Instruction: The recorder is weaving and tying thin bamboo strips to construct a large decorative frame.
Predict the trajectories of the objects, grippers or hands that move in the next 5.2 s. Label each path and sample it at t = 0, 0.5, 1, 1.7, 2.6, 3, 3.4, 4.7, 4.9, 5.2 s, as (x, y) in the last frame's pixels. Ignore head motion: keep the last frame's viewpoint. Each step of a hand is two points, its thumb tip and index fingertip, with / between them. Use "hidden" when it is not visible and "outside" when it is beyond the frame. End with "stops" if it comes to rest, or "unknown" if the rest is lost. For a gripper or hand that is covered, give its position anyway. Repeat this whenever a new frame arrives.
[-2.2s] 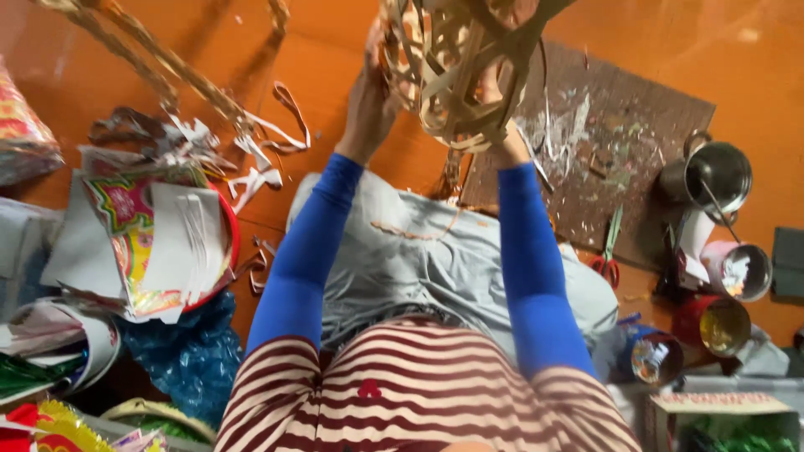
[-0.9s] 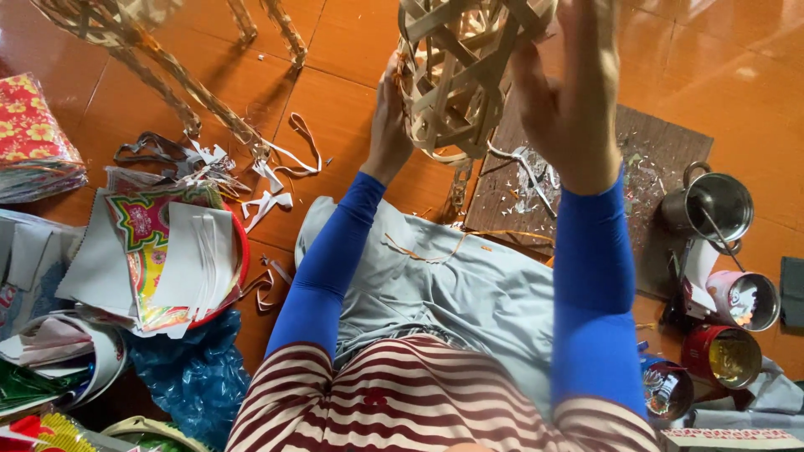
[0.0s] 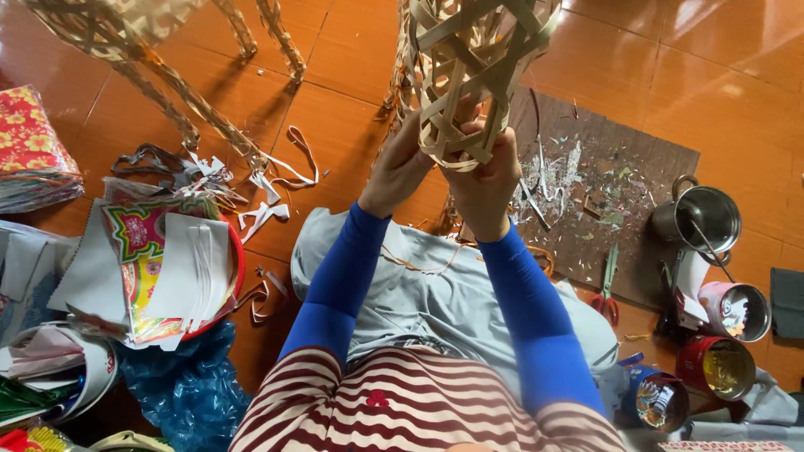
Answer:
woven bamboo horse frame: (460, 75) (458, 79) (458, 84) (453, 112) (458, 155) (468, 161) (483, 173) (472, 177) (464, 175) (442, 161)
left hand: (439, 150)/(446, 108) (434, 144)/(435, 103) (432, 148)/(441, 100) (385, 135)/(382, 111) (391, 150)/(386, 139) (386, 156)/(377, 144) unknown
right hand: (439, 152)/(469, 132) (441, 153)/(465, 129) (467, 164)/(502, 90) (498, 139)/(521, 91) (454, 185)/(452, 178) (460, 181)/(462, 168) (473, 186)/(475, 193) (471, 195)/(473, 190) (461, 203)/(467, 195) (447, 264)/(446, 254)

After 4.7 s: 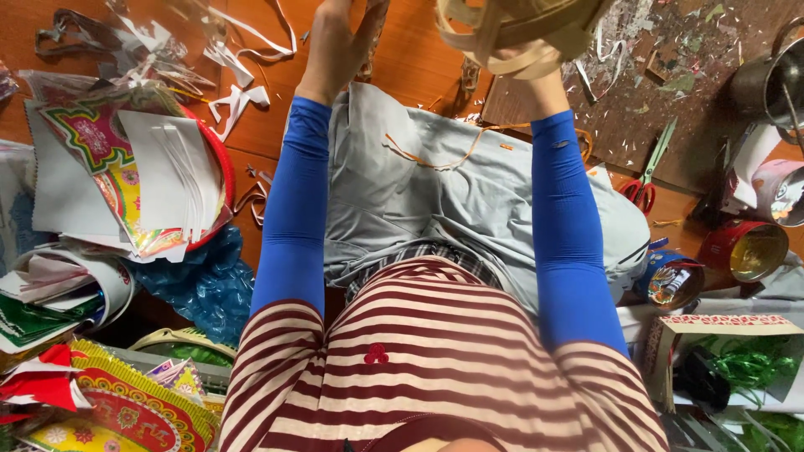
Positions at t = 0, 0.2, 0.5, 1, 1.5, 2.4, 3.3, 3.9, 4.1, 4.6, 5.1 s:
woven bamboo horse frame: (502, 25) (491, 23) (459, 2) outside (405, 22) (383, 86) (387, 92) outside outside outside outside
left hand: (382, 5)/outside (383, 16)/outside outside outside (412, 126)/(426, 104) (380, 184)/(394, 161) (443, 131)/(505, 48) (407, 79)/(420, 90) (431, 60)/(443, 59) outside (336, 17)/(321, 3)
right hand: (498, 51)/(501, 43) (484, 67)/(492, 52) (460, 146)/(460, 133) (474, 134)/(489, 92) (501, 213)/(525, 151) (483, 287)/(508, 239) (493, 234)/(519, 199) (537, 147)/(556, 77) (543, 144)/(574, 81) (513, 44)/(527, 32) (472, 42)/(479, 36)

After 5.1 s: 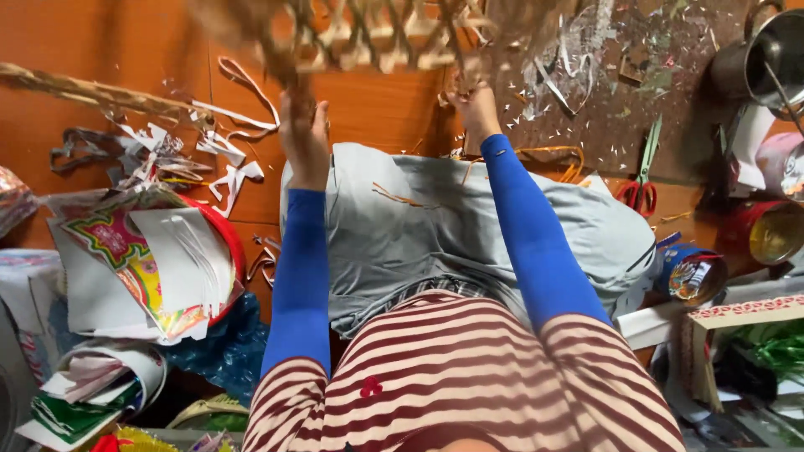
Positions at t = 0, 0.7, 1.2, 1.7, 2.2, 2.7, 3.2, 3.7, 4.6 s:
woven bamboo horse frame: (377, 28) (410, 29) (389, 21) (360, 27) (380, 3) (393, 11) (415, 28) (416, 22) (465, 15)
left hand: (322, 101)/(307, 93) (335, 97)/(314, 78) (265, 57)/(230, 20) (241, 67)/(229, 43) (279, 62)/(233, 29) (317, 90)/(305, 74) (326, 94)/(308, 73) (332, 92)/(310, 72) (335, 87)/(317, 69)
right hand: (449, 90)/(454, 84) (455, 89)/(462, 70) (453, 95)/(456, 86) (453, 75)/(448, 61) (462, 81)/(470, 55) (459, 50)/(455, 47) (461, 63)/(466, 64) (468, 66)/(477, 42) (480, 50)/(479, 37)

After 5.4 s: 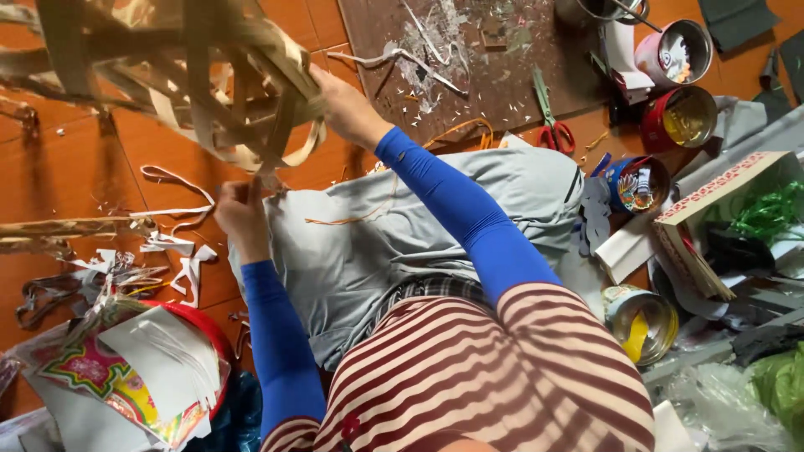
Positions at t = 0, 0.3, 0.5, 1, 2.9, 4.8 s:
woven bamboo horse frame: (176, 69) (267, 89) (293, 83) (275, 86) (181, 62) (144, 92)
left hand: (262, 179)/(250, 186) (258, 165)/(218, 149) (255, 164)/(220, 144) (238, 174)/(197, 154) (196, 138)/(83, 110) (57, 53)/(47, 48)
right hand: (311, 105)/(294, 65) (328, 105)/(328, 100) (321, 114)/(320, 107) (310, 126)/(302, 94) unknown

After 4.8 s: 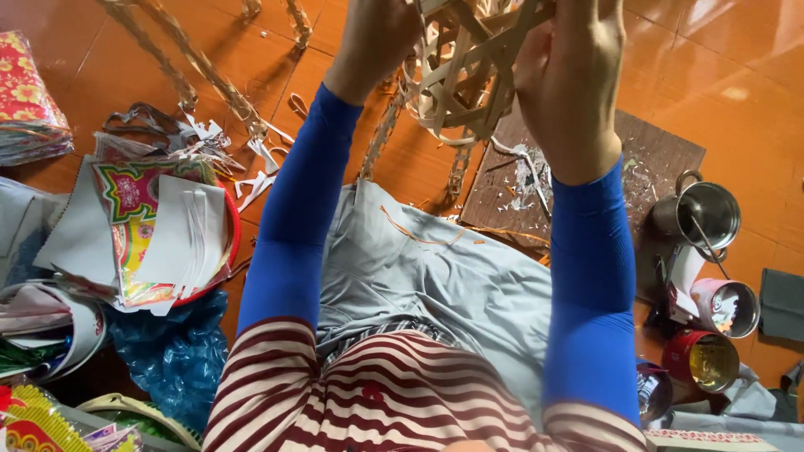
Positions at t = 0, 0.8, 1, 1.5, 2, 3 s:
woven bamboo horse frame: (465, 65) (467, 60) (470, 56) (460, 55) (470, 65) (471, 116)
left hand: (412, 8)/(408, 1) outside outside outside unknown
right hand: (556, 23)/outside (577, 47)/outside (609, 37)/outside (503, 81)/(439, 75) (556, 72)/(506, 41) (464, 152)/(463, 143)

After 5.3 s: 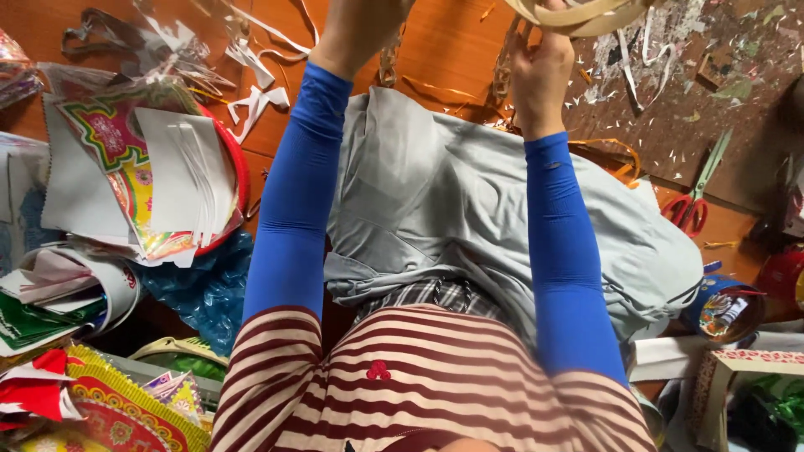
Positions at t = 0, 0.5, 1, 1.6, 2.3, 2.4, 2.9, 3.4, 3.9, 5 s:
woven bamboo horse frame: (553, 13) (581, 13) outside outside outside outside (504, 15) outside stops
right hand: (516, 34)/outside (526, 21)/(525, 13) (527, 16)/outside (524, 19)/outside (518, 25)/outside (521, 25)/(529, 7) (512, 80)/(535, 52) (517, 177)/(522, 177) (515, 172)/(522, 175) (514, 170)/(520, 171)

